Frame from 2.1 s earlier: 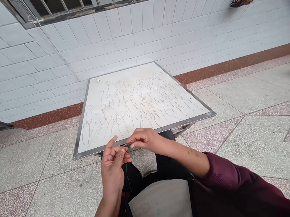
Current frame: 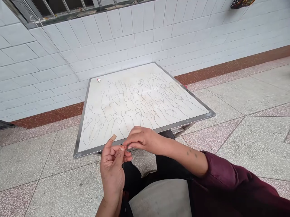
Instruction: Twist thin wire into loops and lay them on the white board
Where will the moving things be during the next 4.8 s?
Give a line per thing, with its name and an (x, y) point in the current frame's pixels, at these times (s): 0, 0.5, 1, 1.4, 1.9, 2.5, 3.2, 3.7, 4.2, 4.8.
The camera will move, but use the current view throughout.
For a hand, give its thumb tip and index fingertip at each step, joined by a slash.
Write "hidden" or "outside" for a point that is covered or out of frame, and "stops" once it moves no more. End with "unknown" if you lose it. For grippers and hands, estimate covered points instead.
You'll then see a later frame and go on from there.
thin metal wire, bent at one end: (124, 148) (124, 146) (127, 147) (125, 147) (120, 141) (103, 141) (115, 142) (117, 153) (119, 155) (116, 155)
left hand: (123, 146)/(114, 136) (125, 150)/(118, 139) (127, 149)/(121, 139) (126, 151)/(120, 142) (120, 153)/(116, 145) (99, 138)/(97, 133) (110, 143)/(111, 137) (118, 137)/(116, 130) (119, 138)/(116, 130) (118, 137)/(113, 130)
right hand: (128, 148)/(125, 147) (127, 143)/(125, 144) (128, 141)/(127, 144) (129, 140)/(126, 143) (131, 121)/(125, 123) (147, 142)/(145, 145) (124, 130)/(123, 130) (121, 138)/(120, 138) (123, 136)/(121, 139) (123, 138)/(121, 140)

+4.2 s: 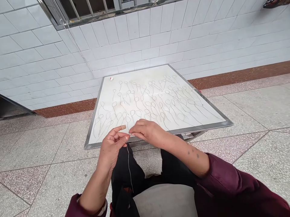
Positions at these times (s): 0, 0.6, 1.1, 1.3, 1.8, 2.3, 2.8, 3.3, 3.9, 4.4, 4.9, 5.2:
thin metal wire, bent at one end: (128, 151) (125, 150) (125, 149) (124, 150) (123, 149) (122, 150) (122, 150) (121, 149) (119, 150) (119, 149) (125, 147) (128, 150)
left hand: (130, 135)/(126, 127) (128, 134)/(124, 126) (128, 134)/(124, 128) (126, 132)/(122, 127) (125, 132)/(121, 126) (124, 133)/(119, 127) (123, 135)/(120, 128) (119, 135)/(116, 129) (113, 134)/(110, 129) (114, 134)/(111, 130) (100, 138)/(97, 132) (105, 138)/(108, 134)
right hand: (133, 134)/(130, 135) (133, 135)/(130, 137) (133, 137)/(131, 140) (134, 135)/(130, 135) (135, 131)/(131, 131) (136, 133)/(130, 133) (136, 130)/(133, 132) (139, 126)/(134, 123) (123, 159)/(123, 160) (122, 161)/(123, 160) (127, 155)/(127, 157) (130, 155)/(130, 158)

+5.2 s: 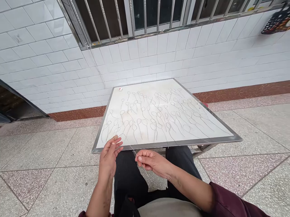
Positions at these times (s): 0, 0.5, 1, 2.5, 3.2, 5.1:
thin metal wire, bent at one end: (135, 153) (137, 147) (141, 146) (141, 147) (150, 143) (116, 104)
left hand: (116, 140)/(117, 137) (128, 145)/(129, 142) (133, 145)/(133, 141) (134, 150)/(130, 140) (124, 148)/(123, 143) unknown
right hand: (137, 157)/(137, 161) (139, 147)/(137, 148) (143, 146)/(143, 150) (146, 146)/(144, 150) (146, 135)/(146, 138) (123, 102)/(125, 101)

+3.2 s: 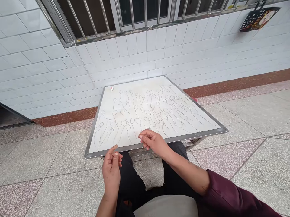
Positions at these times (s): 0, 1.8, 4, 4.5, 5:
thin metal wire, bent at one end: (143, 146) (108, 106) stops
thin metal wire with small loop: (114, 105) (114, 105) (112, 102) (113, 95) (110, 112)
right hand: (139, 137)/(140, 140) (115, 103)/(117, 102) (115, 104)/(115, 103) (118, 95)/(117, 96) (118, 117)/(119, 120)

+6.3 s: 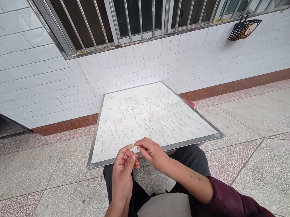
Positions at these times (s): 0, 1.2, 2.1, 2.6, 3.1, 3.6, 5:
thin metal wire with small loop: (136, 152) (135, 155) (140, 155) (136, 155) (135, 157) (134, 160) (140, 155)
left hand: (135, 153)/(133, 147) (134, 155)/(133, 146) (135, 157)/(135, 146) (132, 157)/(132, 145) (131, 161)/(132, 144) (131, 162)/(134, 145) (141, 155)/(143, 144)
right hand: (140, 148)/(134, 146) (146, 156)/(136, 156) (147, 149)/(144, 151) (147, 151)/(140, 152) (147, 154)/(139, 156) (144, 156)/(138, 159) (143, 155)/(140, 158)

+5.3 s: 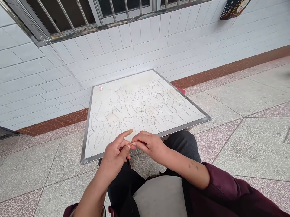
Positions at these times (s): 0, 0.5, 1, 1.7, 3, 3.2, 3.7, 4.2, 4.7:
left hand: (131, 144)/(133, 132) (131, 145)/(135, 133) (132, 140)/(135, 129) (133, 141)/(135, 131) (132, 145)/(139, 130) (131, 143)/(136, 128) (132, 141)/(135, 129) (133, 137)/(132, 128) (121, 133)/(123, 127)
right hand: (134, 144)/(133, 147) (136, 144)/(134, 148) (136, 143)/(134, 147) (136, 144)/(133, 148) (138, 143)/(137, 147) (136, 143)/(135, 145) (133, 145)/(137, 142) (131, 144)/(136, 146) (131, 143)/(135, 145)

